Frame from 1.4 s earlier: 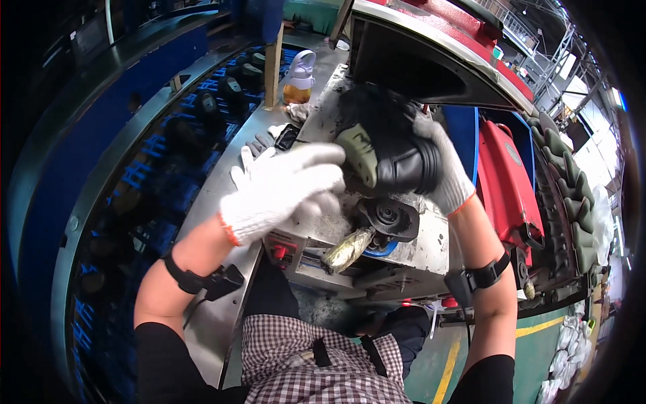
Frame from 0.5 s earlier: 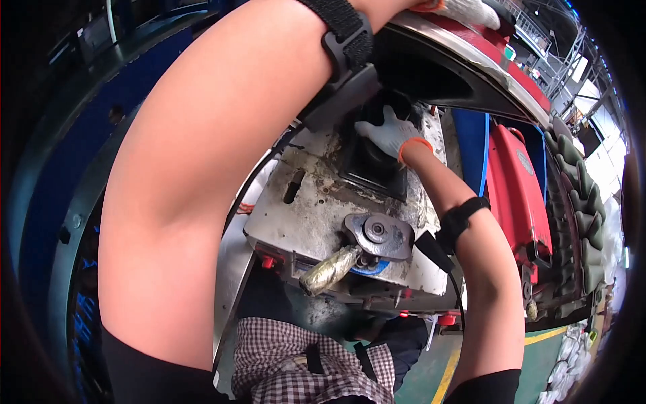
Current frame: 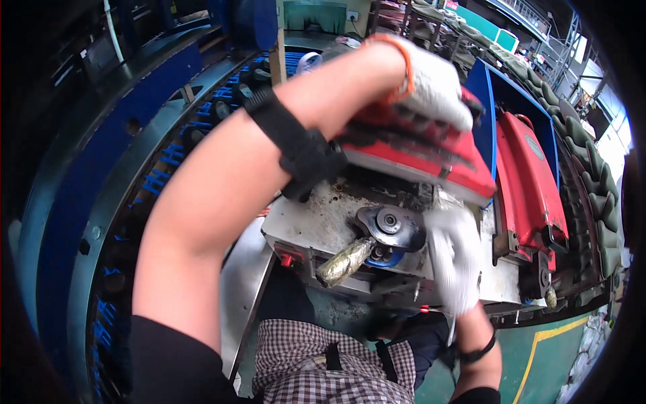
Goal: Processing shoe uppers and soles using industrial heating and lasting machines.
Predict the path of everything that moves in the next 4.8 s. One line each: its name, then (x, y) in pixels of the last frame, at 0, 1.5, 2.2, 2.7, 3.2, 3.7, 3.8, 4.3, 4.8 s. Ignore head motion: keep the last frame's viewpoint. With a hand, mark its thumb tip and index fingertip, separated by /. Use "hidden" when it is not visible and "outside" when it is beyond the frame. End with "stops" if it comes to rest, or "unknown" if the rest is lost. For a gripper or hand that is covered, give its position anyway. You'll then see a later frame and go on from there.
black shoe on green last: hidden hidden (525, 199) (513, 229) (194, 206) (183, 155) (188, 156) (193, 159) (193, 159)
red press lid with black handle: (409, 136) (400, 124) stops
red press lid with black handle: (527, 182) (527, 182) (582, 136) (553, 114) stops
metal cam latch with taped handle: (545, 283) (542, 296) stops
left hand: (474, 134)/(441, 132) (520, 266)/(529, 238) (607, 155)/(609, 118) (488, 271)/(466, 219) (218, 196)/(228, 189) (205, 154)/(182, 156) (209, 155)/(188, 157) (159, 178)/(155, 214) (164, 194)/(170, 191)
right hand: (425, 238)/(430, 219) (527, 311)/(540, 297) (519, 217)/(533, 185) (556, 266)/(539, 236) (423, 249)/(430, 209) (427, 249)/(427, 220) (427, 249)/(429, 221) (415, 243)/(420, 224) (416, 251)/(419, 224)

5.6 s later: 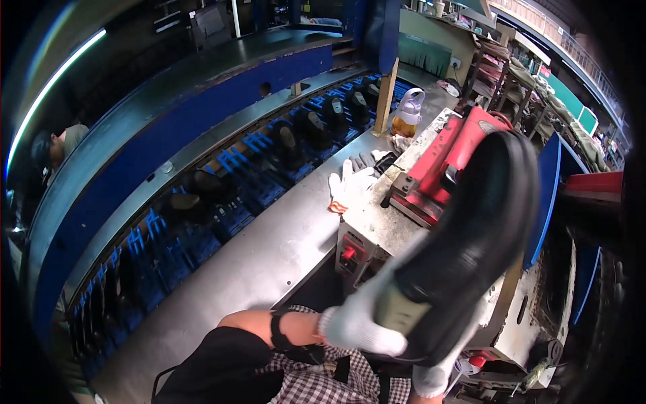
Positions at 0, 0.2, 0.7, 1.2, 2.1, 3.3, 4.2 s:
black shoe on green last: (459, 252) (502, 286) (535, 322) (557, 343) (554, 278) hidden hidden
red press lid with black handle: (593, 192) (593, 192) (593, 192) (593, 192) (601, 218) (565, 255) (565, 255)
metal cam latch with taped handle: (545, 366) (545, 366) (545, 366) (545, 366) (545, 366) (549, 353) (552, 350)
left hand: (402, 347)/(424, 241) (458, 368)/(476, 264) (481, 235)/(489, 198) (490, 221)/(483, 204) unknown
right hand: (458, 321)/(455, 297) (464, 371)/(466, 349) (502, 403)/(511, 382) (559, 369)/(570, 346) (552, 273)/(565, 257) (552, 372)/(563, 362) (453, 271)/(458, 252)

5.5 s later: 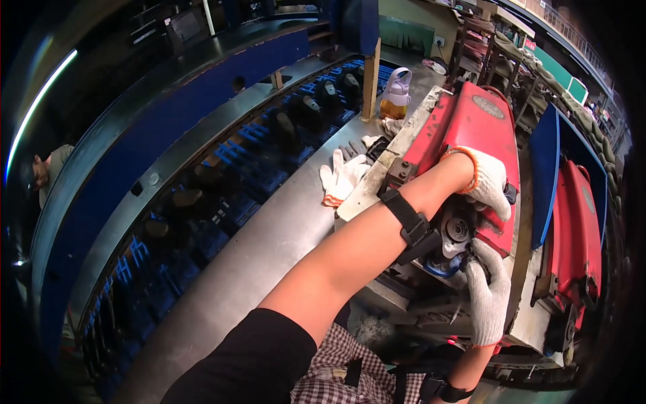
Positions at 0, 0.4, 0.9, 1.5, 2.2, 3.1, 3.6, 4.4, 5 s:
black shoe on green last: hidden hidden hidden hidden hidden (457, 181) (459, 162) (260, 133) (280, 132)
black shoe on green last: (207, 176) (207, 176) (207, 176) (207, 176) (207, 176) (207, 176) (207, 176) (207, 176) (221, 160)
red press lid with black handle: (474, 146) (474, 146) (474, 146) (474, 146) (474, 146) (530, 100) (510, 92) stops
metal cam latch with taped handle: (462, 240) (462, 240) (462, 240) (459, 242) (438, 238) stops
left hand: (503, 221)/(476, 209) (505, 221)/(478, 209) (501, 221)/(474, 207) (503, 217)/(478, 205) (502, 213)/(478, 200) (509, 118)/(514, 75) (409, 165)/(415, 156) (276, 132)/(266, 135) (236, 146)/(216, 174)
right hand: (472, 267)/(475, 246) (475, 266)/(480, 244) (472, 264)/(476, 242) (463, 263)/(468, 244) (405, 251)/(409, 237) (446, 156)/(474, 137) (500, 142)/(462, 152) (491, 270)/(501, 249) (498, 273)/(507, 251)

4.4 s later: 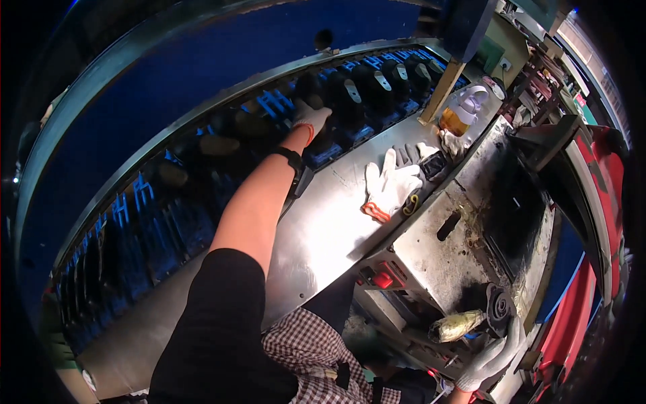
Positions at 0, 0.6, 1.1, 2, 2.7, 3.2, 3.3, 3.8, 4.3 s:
black shoe on green last: (311, 99) (347, 108) stops
black shoe on green last: (252, 125) (260, 121) (273, 146) (543, 249) (544, 231) hidden hidden hidden hidden
red press lid with black handle: (596, 192) (596, 192) (596, 192) (596, 192) (593, 198) (545, 223) (536, 218) (537, 213) (533, 208)
metal cam latch with taped handle: (481, 316) (481, 316) (481, 316) (481, 316) (481, 316) (481, 316) (486, 312) (494, 318) (499, 320)
metal cam latch with taped handle: outside outside outside outside outside outside outside outside (522, 397)
left hand: (331, 104)/(316, 102) (278, 104)/(246, 129) (254, 123)/(267, 127) (538, 228)/(526, 204) unknown
right hand: (504, 338)/(518, 320) (507, 341)/(521, 323) (497, 338)/(513, 322) (564, 217)/(547, 210) (530, 217)/(542, 210) (422, 335)/(413, 301) (442, 330)/(421, 289) (502, 361)/(488, 334) outside/(529, 400)

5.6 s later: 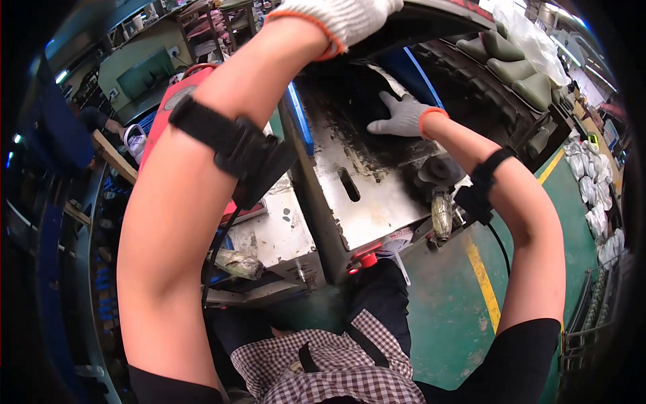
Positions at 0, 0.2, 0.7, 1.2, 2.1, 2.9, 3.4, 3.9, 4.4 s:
black shoe on green last: (382, 111) (373, 104) (272, 162) (110, 290) (95, 288) stops
black shoe on green last: hidden hidden hidden (104, 338) (104, 338) (107, 341) (96, 354) (279, 236) (381, 104)
red press lid with black handle: (424, 20) (417, 8) (368, 10) (368, 10) (368, 10) (368, 10) (368, 10) (368, 10) (382, 16)
left hand: outside outside (204, 272)/(257, 228) (118, 293)/(112, 292) (117, 313)/(113, 325) (111, 330)/(113, 330) (131, 374)/(125, 328) (236, 323)/(196, 223) outside
right hand: (373, 127)/(387, 94) (374, 98)/(384, 85) (410, 163)/(359, 163) (254, 236)/(243, 212) (261, 220)/(261, 202) (249, 233)/(243, 218) (234, 249)/(219, 234) (375, 260)/(325, 182) (373, 95)/(372, 71)

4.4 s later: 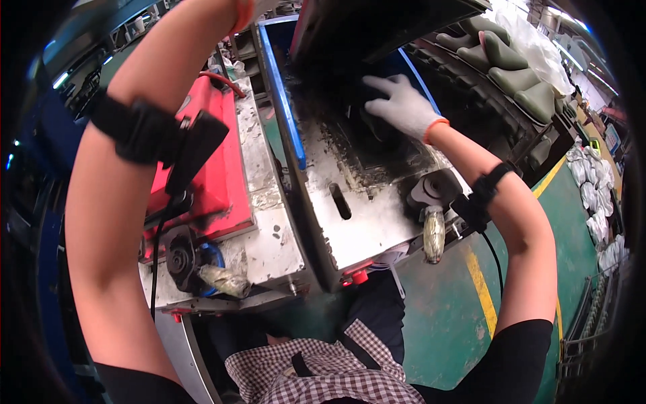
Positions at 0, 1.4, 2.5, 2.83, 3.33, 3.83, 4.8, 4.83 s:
red press lid with black handle: (384, 22) (366, 97) stops
metal cam latch with taped handle: (434, 210) (439, 200) (424, 168) stops
left hand: outside (358, 171)/(354, 126) (211, 202)/(201, 211) (212, 202)/(198, 211) (209, 202)/(196, 213) (210, 204)/(195, 214) (214, 204)/(200, 211) (214, 204)/(200, 211)
right hand: (370, 107)/(371, 81) (455, 227)/(450, 212) (432, 140)/(426, 122) (437, 137)/(432, 119) (436, 138)/(430, 120) (433, 143)/(428, 123) unknown

